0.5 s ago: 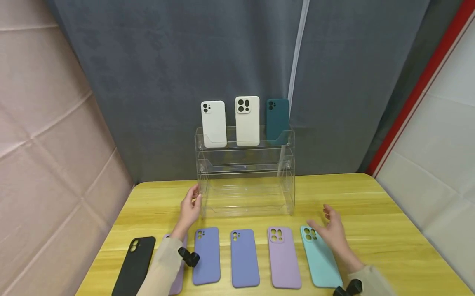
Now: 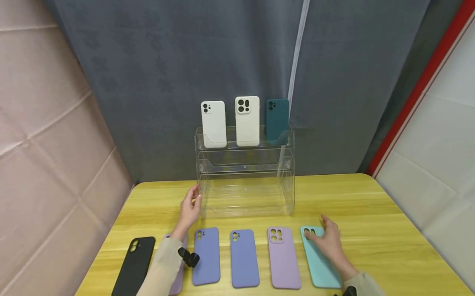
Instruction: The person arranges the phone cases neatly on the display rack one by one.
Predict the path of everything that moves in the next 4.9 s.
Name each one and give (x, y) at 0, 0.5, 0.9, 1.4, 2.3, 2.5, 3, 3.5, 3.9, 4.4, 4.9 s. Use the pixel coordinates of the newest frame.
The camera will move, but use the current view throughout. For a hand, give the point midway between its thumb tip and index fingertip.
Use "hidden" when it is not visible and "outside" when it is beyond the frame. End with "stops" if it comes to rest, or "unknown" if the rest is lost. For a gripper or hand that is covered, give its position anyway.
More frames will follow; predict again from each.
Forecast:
turquoise phone case: (321, 257) (321, 257) (321, 257) (321, 258) (321, 239) (318, 233) (306, 211) (290, 193) (274, 179) (257, 167) (240, 153)
right hand: (317, 227) (314, 231) (313, 231) (314, 233) (317, 213) (314, 206) (301, 186) (285, 168) (270, 156) (252, 144) (236, 131)

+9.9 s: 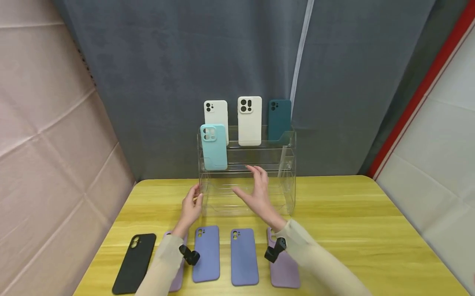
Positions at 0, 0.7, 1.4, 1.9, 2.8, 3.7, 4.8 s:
lilac phone case: (284, 258) (284, 258) (284, 258) (284, 257) (287, 260) (282, 236) (264, 163)
right hand: (240, 178) (263, 213) (278, 225) (275, 231) (276, 238) (272, 215) (260, 143)

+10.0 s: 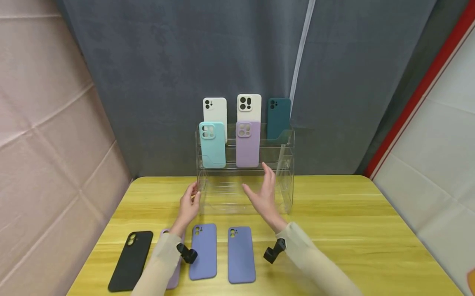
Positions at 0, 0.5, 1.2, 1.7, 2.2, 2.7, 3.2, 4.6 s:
left hand: (197, 188) (197, 187) (198, 195) (198, 199) (197, 200) (196, 202) (173, 215) (134, 245)
right hand: (253, 174) (257, 186) (294, 180) (298, 176) (291, 176) (291, 180) stops

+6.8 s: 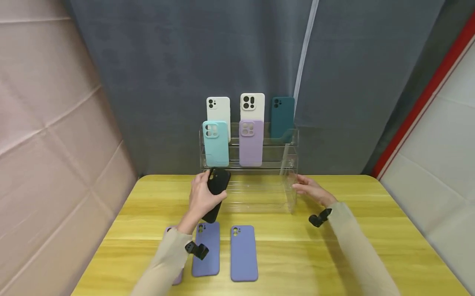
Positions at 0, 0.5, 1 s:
black phone case: (215, 196) (250, 169) (274, 140)
left hand: (215, 180) (250, 154) (272, 125)

